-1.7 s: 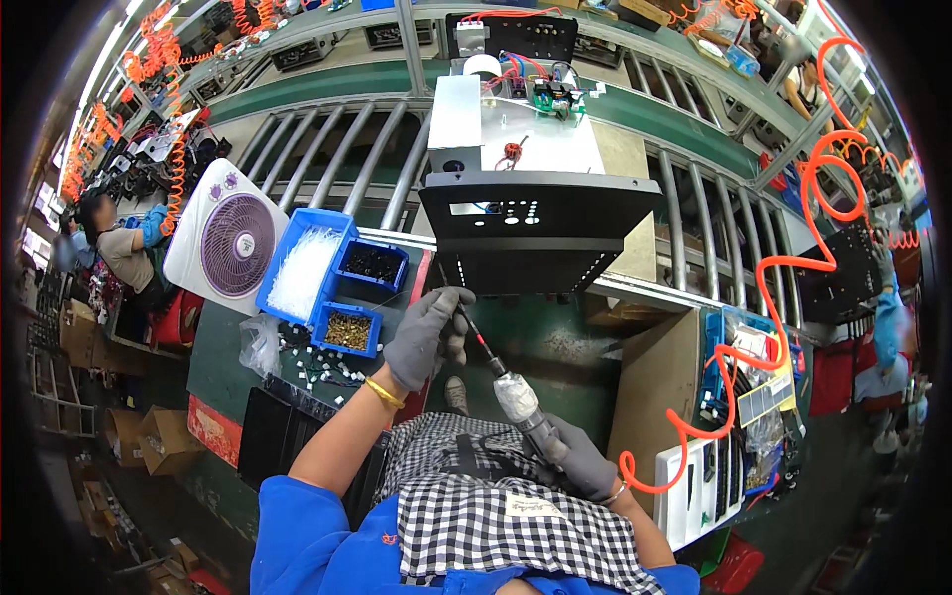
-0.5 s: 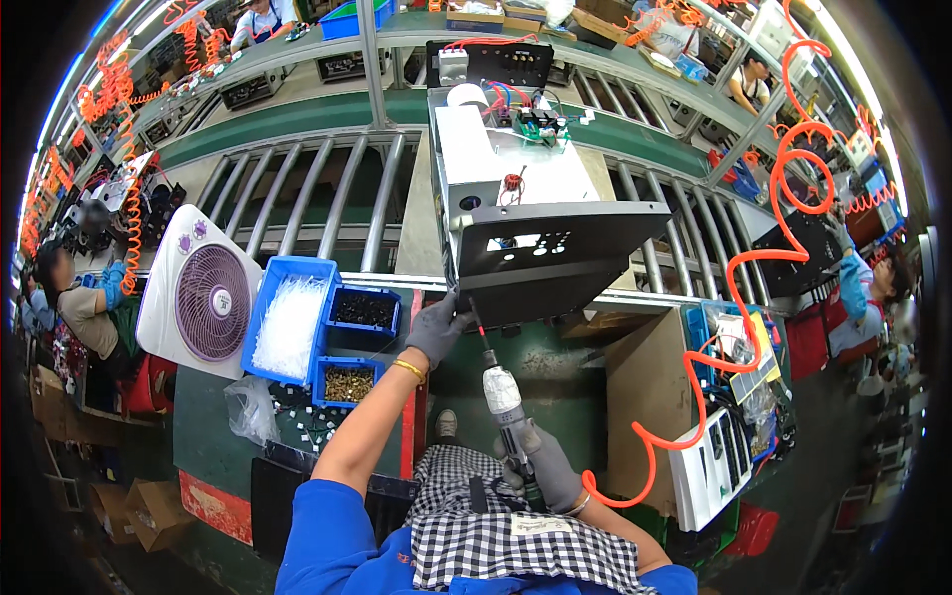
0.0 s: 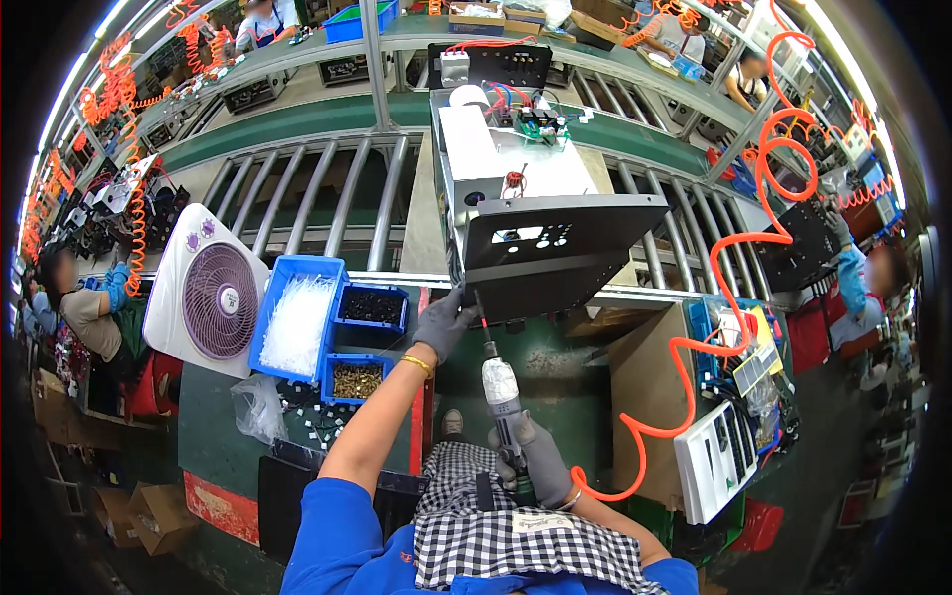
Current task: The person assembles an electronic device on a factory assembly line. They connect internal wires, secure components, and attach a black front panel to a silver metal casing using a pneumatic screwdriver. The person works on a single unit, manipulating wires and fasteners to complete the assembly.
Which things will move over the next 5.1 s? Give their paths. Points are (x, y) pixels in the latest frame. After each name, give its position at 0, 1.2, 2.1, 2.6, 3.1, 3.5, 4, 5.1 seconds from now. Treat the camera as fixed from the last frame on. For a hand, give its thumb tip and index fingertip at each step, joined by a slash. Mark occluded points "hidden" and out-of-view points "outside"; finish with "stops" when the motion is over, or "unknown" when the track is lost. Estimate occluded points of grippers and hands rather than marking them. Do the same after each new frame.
pneumatic screwdriver: (503, 391) (531, 420) (546, 434) (572, 439) (605, 425) (604, 395) (594, 343) (540, 328)
small brass screw: hidden hidden hidden (510, 359) (564, 349) (581, 314) (587, 278) hidden
left hand: (474, 309)/(467, 299) (363, 380)/(355, 369) (388, 358)/(396, 354) (499, 353)/(512, 362) (564, 343)/(566, 349) (580, 317)/(583, 321) (542, 330)/(548, 324) (514, 316)/(517, 304)
right hand: (526, 416)/(494, 425) (551, 447)/(534, 458) (564, 468)/(554, 456) (594, 471)/(578, 464) (623, 460)/(607, 437) (612, 427)/(608, 404) (592, 369)/(592, 348) (539, 354)/(537, 321)

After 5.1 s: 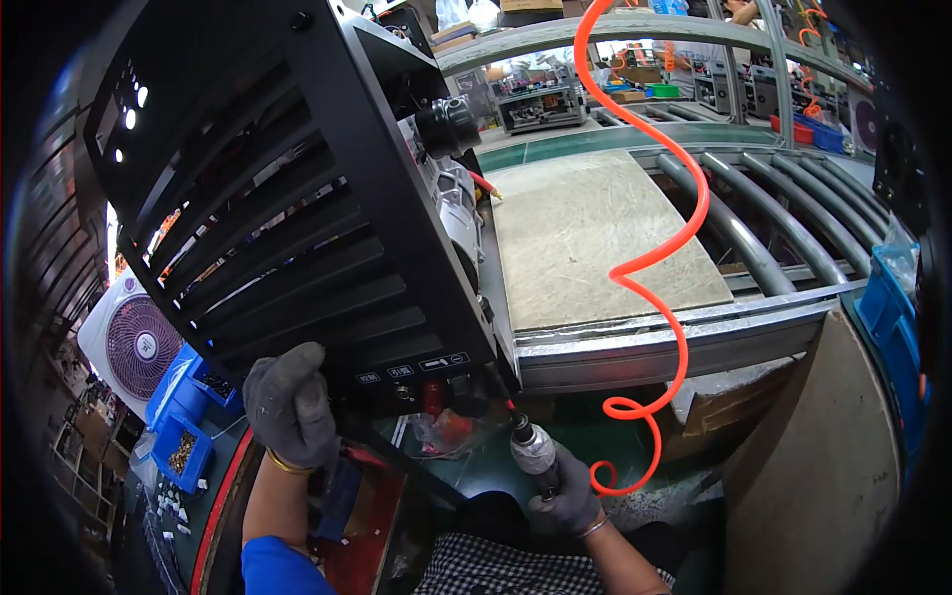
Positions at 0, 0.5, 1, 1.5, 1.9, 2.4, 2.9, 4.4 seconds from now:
pneumatic screwdriver: (534, 451) (523, 439) (540, 436) (504, 499) (473, 511) (468, 516) (450, 518) (477, 460)
left hand: (309, 383)/(307, 352) (313, 378)/(311, 347) (404, 466)/(426, 457) (351, 446)/(384, 455) (344, 443)/(373, 448) (334, 447)/(364, 450) (314, 445)/(341, 449) (262, 387)/(273, 375)
right hand: (523, 505)/(534, 438) (512, 490)/(526, 426) (520, 497)/(543, 425) (509, 551)/(513, 492) (491, 563)/(493, 500) (483, 570)/(486, 506) (469, 573)/(470, 509) (472, 515)/(487, 454)

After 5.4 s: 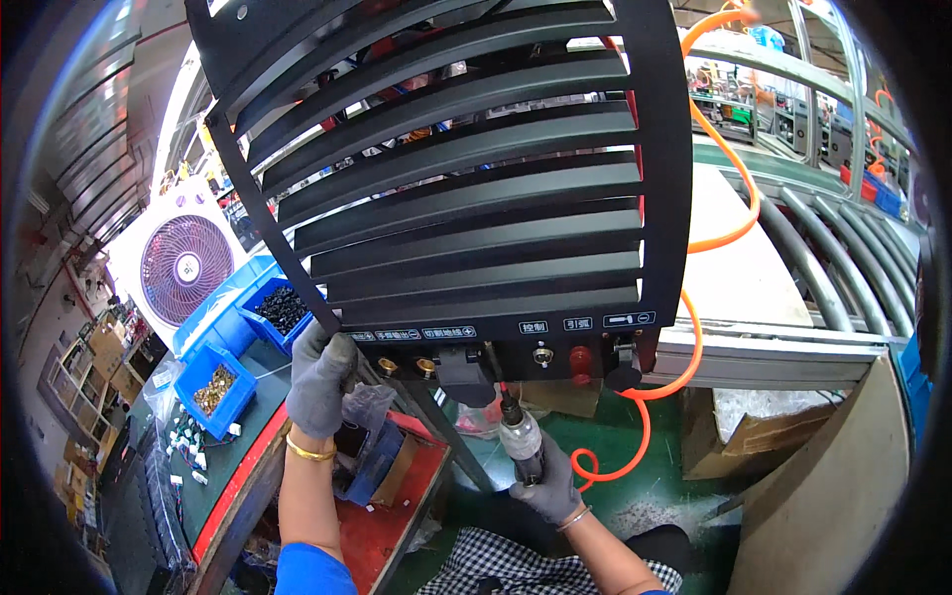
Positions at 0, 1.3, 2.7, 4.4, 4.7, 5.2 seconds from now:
pneumatic screwdriver: (521, 437) (512, 431) (466, 473) (429, 441) (424, 440) (418, 434)
left hand: (342, 333)/(353, 321) (335, 329)/(351, 323) (341, 387)/(371, 391) (330, 327)/(353, 311) (327, 330)/(338, 309) (329, 329)/(349, 311)
right hand: (505, 488)/(523, 428) (500, 483)/(521, 418) (479, 529)/(485, 463) (429, 489)/(434, 437) (419, 490)/(429, 432) (406, 477)/(424, 425)

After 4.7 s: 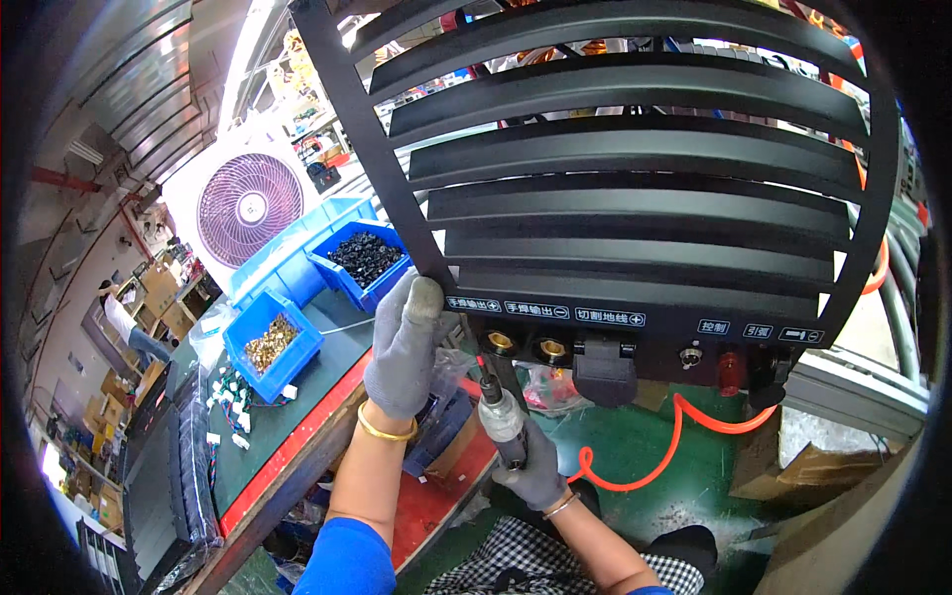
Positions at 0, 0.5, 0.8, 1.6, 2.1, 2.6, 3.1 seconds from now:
pneumatic screwdriver: (501, 418) (497, 411) (499, 407) (522, 428) (666, 492) (792, 528) (833, 509)
left hand: (423, 288)/(435, 264) (429, 287)/(450, 267) (430, 286)/(454, 268) (421, 289)/(440, 270) (436, 321)/(468, 300) (460, 496)/(466, 462) (268, 504)/(300, 460)
right hand: (486, 472)/(508, 410) (475, 458)/(503, 402) (475, 454)/(505, 397) (511, 474)/(541, 421) (643, 515)/(660, 504) (769, 561)/(764, 571) (820, 522)/(821, 538)

